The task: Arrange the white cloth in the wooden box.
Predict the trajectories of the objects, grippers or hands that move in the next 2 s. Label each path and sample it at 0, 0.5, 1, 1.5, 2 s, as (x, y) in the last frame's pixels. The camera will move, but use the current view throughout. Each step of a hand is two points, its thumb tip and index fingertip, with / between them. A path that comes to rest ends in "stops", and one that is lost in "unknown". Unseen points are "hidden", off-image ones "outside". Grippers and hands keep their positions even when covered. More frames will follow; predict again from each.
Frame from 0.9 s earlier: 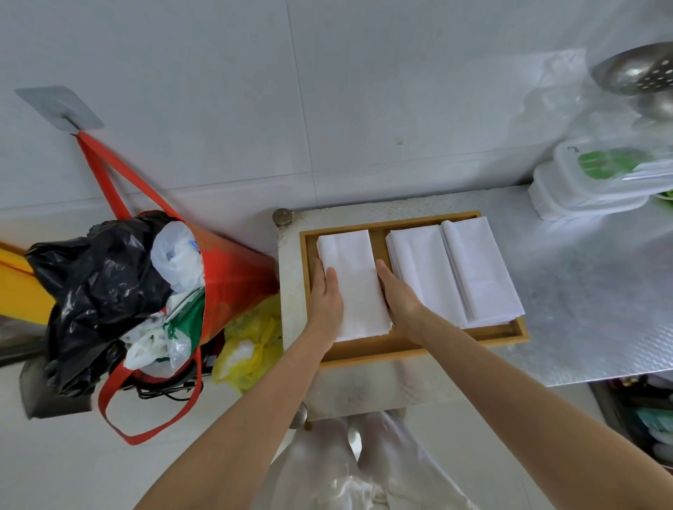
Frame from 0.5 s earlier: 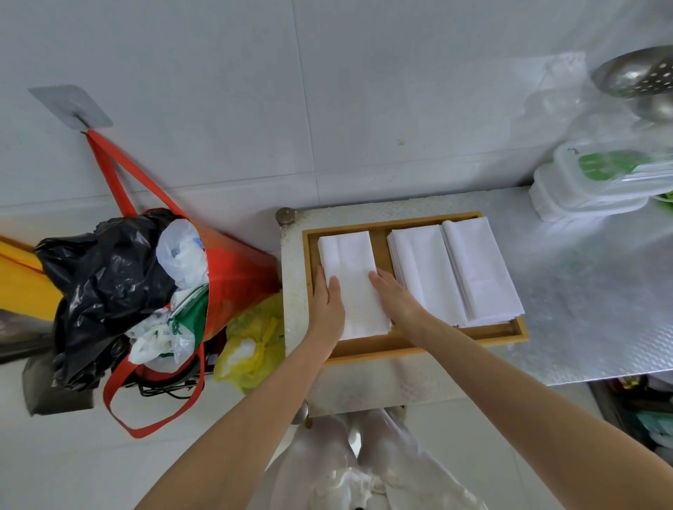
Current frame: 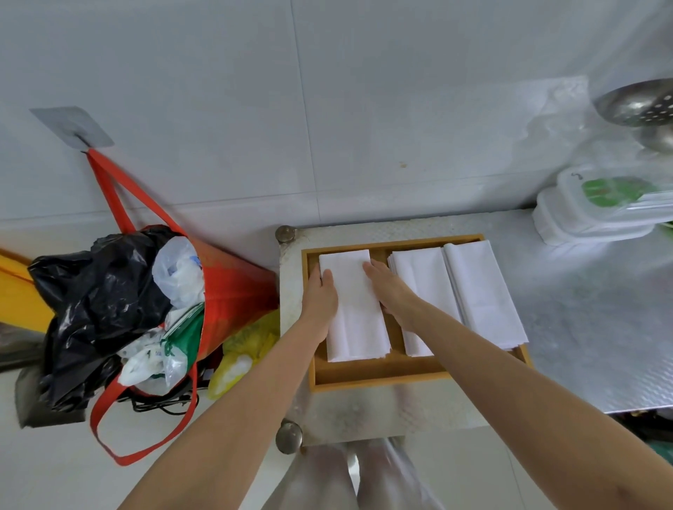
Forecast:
folded white cloth: (353, 305) (354, 306) (367, 304) stops
left hand: (326, 267)/(322, 260) (330, 293)/(329, 289) (351, 291)/(349, 287) (356, 293)/(351, 287) (352, 281)/(349, 282)
right hand: (365, 258)/(366, 260) (372, 287)/(367, 296) (369, 347)/(380, 290) (392, 348)/(380, 306) (388, 344)/(372, 299)

